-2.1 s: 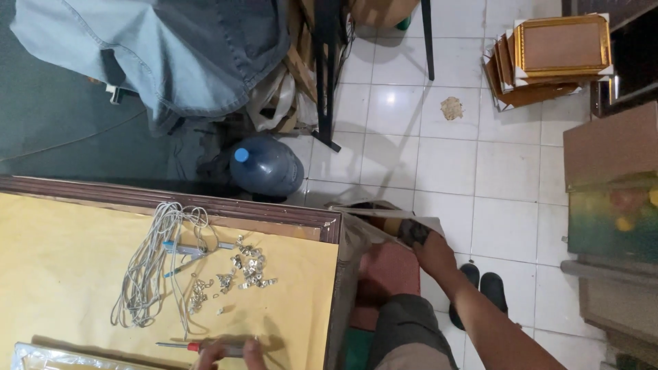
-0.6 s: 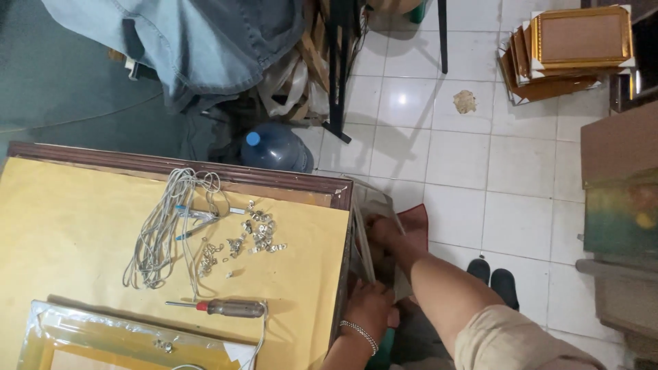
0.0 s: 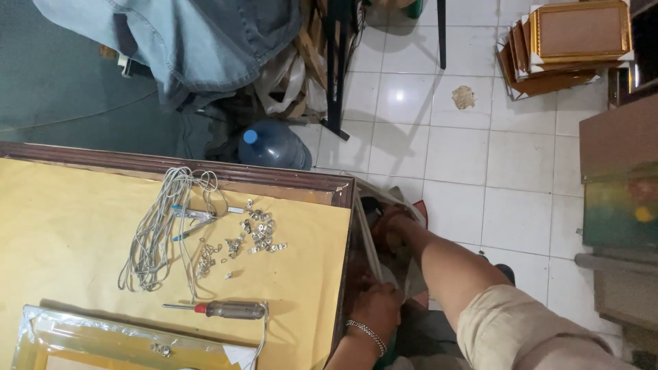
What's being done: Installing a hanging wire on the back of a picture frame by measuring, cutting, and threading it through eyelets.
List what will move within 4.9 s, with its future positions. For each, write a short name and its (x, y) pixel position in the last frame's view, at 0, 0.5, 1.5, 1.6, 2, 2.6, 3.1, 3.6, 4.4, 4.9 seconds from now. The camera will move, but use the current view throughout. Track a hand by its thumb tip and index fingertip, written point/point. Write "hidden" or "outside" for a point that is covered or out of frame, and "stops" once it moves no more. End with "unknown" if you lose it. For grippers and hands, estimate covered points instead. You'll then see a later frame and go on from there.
black-handled scissors: hidden hidden (411, 217) (421, 219) (268, 349) outside outside outside outside outside
beige tote bag: (385, 242) (391, 233) (379, 222) (378, 224) (318, 287) hidden hidden hidden hidden hidden
left hand: (392, 312)/(396, 300) (392, 298)/(400, 294) (393, 286)/(395, 271) (396, 241)/(401, 240) (246, 286)/(314, 269) outside outside outside outside outside
right hand: (371, 233)/(378, 211) (384, 213)/(392, 207) (428, 228)/(421, 222) (433, 229)/(435, 237) outside outside outside outside outside/(153, 369) outside

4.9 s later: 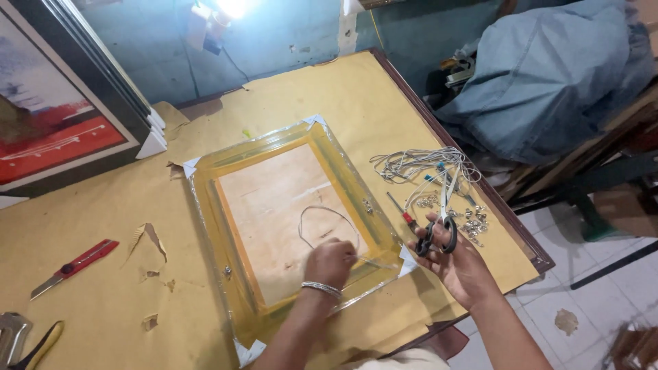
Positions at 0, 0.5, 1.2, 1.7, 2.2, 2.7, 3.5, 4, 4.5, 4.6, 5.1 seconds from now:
black-handled scissors: (442, 217) (363, 228) (340, 245) (323, 249) (324, 243) stops
short length of grey hanging wire: (331, 226) (313, 223) (311, 229) (311, 231) (310, 228) (311, 226) (314, 228) stops
left hand: (356, 258)/(355, 255) (323, 254)/(319, 243) (295, 220)/(298, 224) (296, 220)/(302, 228) (303, 219)/(309, 230) (303, 220)/(310, 225) (300, 220)/(309, 225) (301, 220)/(309, 225) (302, 220)/(302, 214) (305, 220)/(300, 213) (298, 222)/(304, 217)
right hand: (435, 223)/(427, 216) (350, 235)/(350, 237) (331, 271)/(332, 250) (314, 280)/(318, 258) (315, 275)/(321, 256) (314, 276)/(324, 258) (311, 275)/(324, 264) (309, 274)/(321, 257) (304, 275)/(310, 248) (305, 276)/(311, 248) (309, 276)/(317, 248)

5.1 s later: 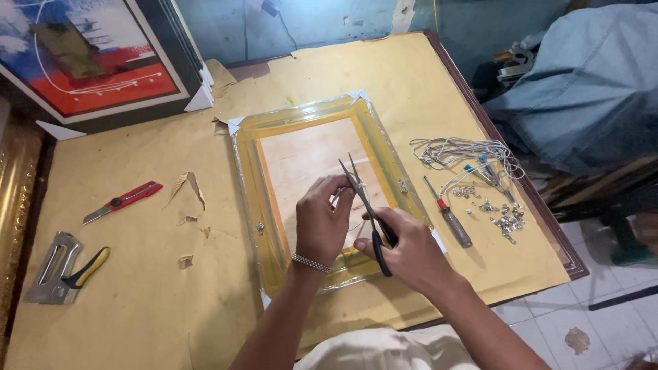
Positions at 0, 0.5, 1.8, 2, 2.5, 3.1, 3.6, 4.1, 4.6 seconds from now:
black-handled scissors: (369, 213) (371, 215) (372, 216) (371, 216) (368, 214) (370, 214) (366, 216) (400, 206) (390, 215)
left hand: (349, 188)/(356, 184) (353, 190)/(358, 189) (357, 196)/(361, 193) (356, 194)/(359, 194) (354, 195)/(358, 193) (358, 198)/(362, 197) (354, 197)/(358, 197) (353, 192)/(345, 181) (343, 188)/(347, 175)
right hand: (353, 241)/(362, 217) (353, 245)/(363, 230) (352, 245)/(359, 223) (353, 245)/(364, 231) (352, 243)/(364, 231) (353, 244)/(365, 230) (352, 248)/(365, 225) (395, 209)/(390, 221) (380, 234)/(369, 221)

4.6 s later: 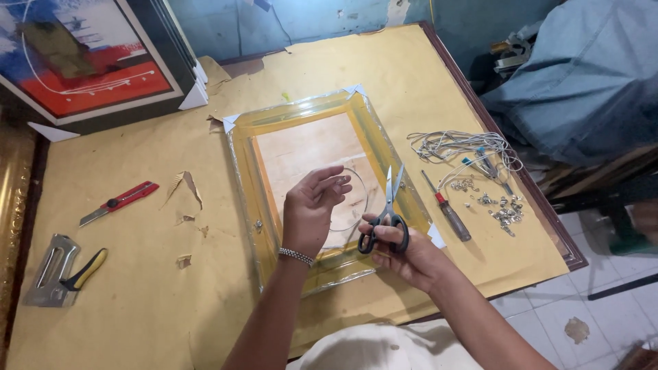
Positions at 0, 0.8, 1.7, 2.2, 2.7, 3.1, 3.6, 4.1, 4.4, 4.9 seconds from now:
black-handled scissors: (388, 211) (367, 216) (367, 218) (366, 218) (365, 216) (367, 214) (365, 215) (367, 213) (397, 213) (438, 221)
short length of grey hanging wire: (357, 199) (354, 200) (353, 202) (354, 202) (354, 202) (354, 202) (354, 204) (355, 202) (354, 203) (341, 210)
left hand: (340, 185)/(344, 171) (345, 188)/(333, 172) (346, 197)/(318, 184) (345, 198)/(317, 184) (346, 196)/(317, 182) (347, 195)/(319, 183) (348, 194)/(316, 183) (354, 191)/(319, 183) (346, 197)/(320, 187) (335, 253)/(342, 244)
right hand: (378, 231)/(367, 217) (351, 254)/(359, 214) (353, 250)/(363, 226) (352, 250)/(362, 229) (352, 252)/(358, 223) (352, 252)/(360, 219) (348, 250)/(359, 223) (353, 244)/(359, 224) (381, 237)/(399, 209) (429, 241)/(444, 227)

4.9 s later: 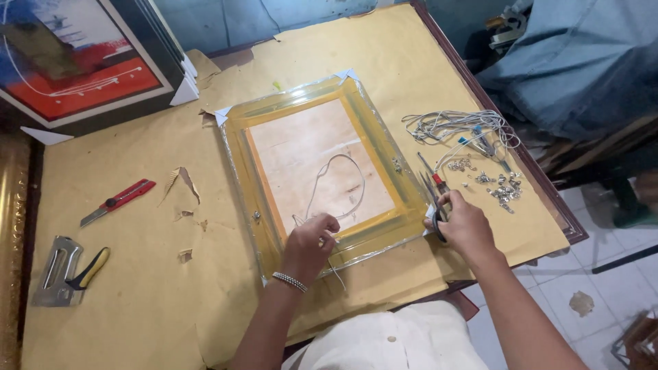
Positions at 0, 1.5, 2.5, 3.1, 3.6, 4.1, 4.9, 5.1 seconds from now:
short length of grey hanging wire: (335, 195) (332, 206) (331, 191) (313, 207) (301, 206) (300, 199) (325, 196) (329, 199)
left hand: (331, 239)/(337, 229) (346, 279)/(350, 272) (332, 213)/(323, 199) (307, 229)/(294, 209) (279, 228)/(274, 214) (265, 229)/(261, 220) (254, 220)/(252, 217) (250, 221)/(249, 217)
right hand: (425, 222)/(440, 207) (364, 230)/(362, 225) (334, 208)/(329, 226) (304, 223)/(308, 230) (289, 228)/(289, 224) (274, 231)/(270, 224) (256, 205)/(259, 204) (257, 217)/(262, 215)

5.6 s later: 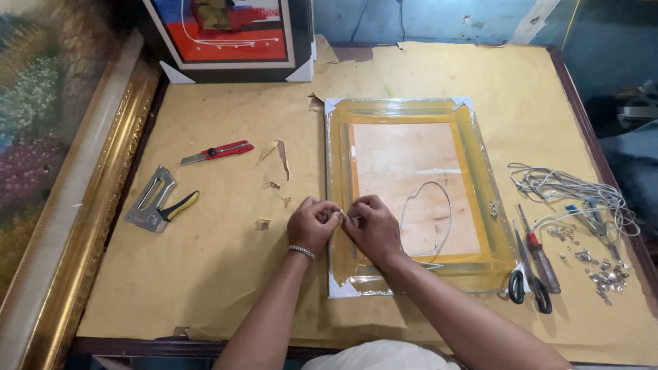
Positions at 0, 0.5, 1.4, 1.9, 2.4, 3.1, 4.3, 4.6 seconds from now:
left hand: (337, 216)/(337, 211) (337, 216)/(337, 212) (336, 213)/(336, 211) (337, 213)/(335, 211) (336, 215)/(335, 211) (334, 215)/(334, 212) (334, 208)/(339, 207) (325, 199)/(328, 198)

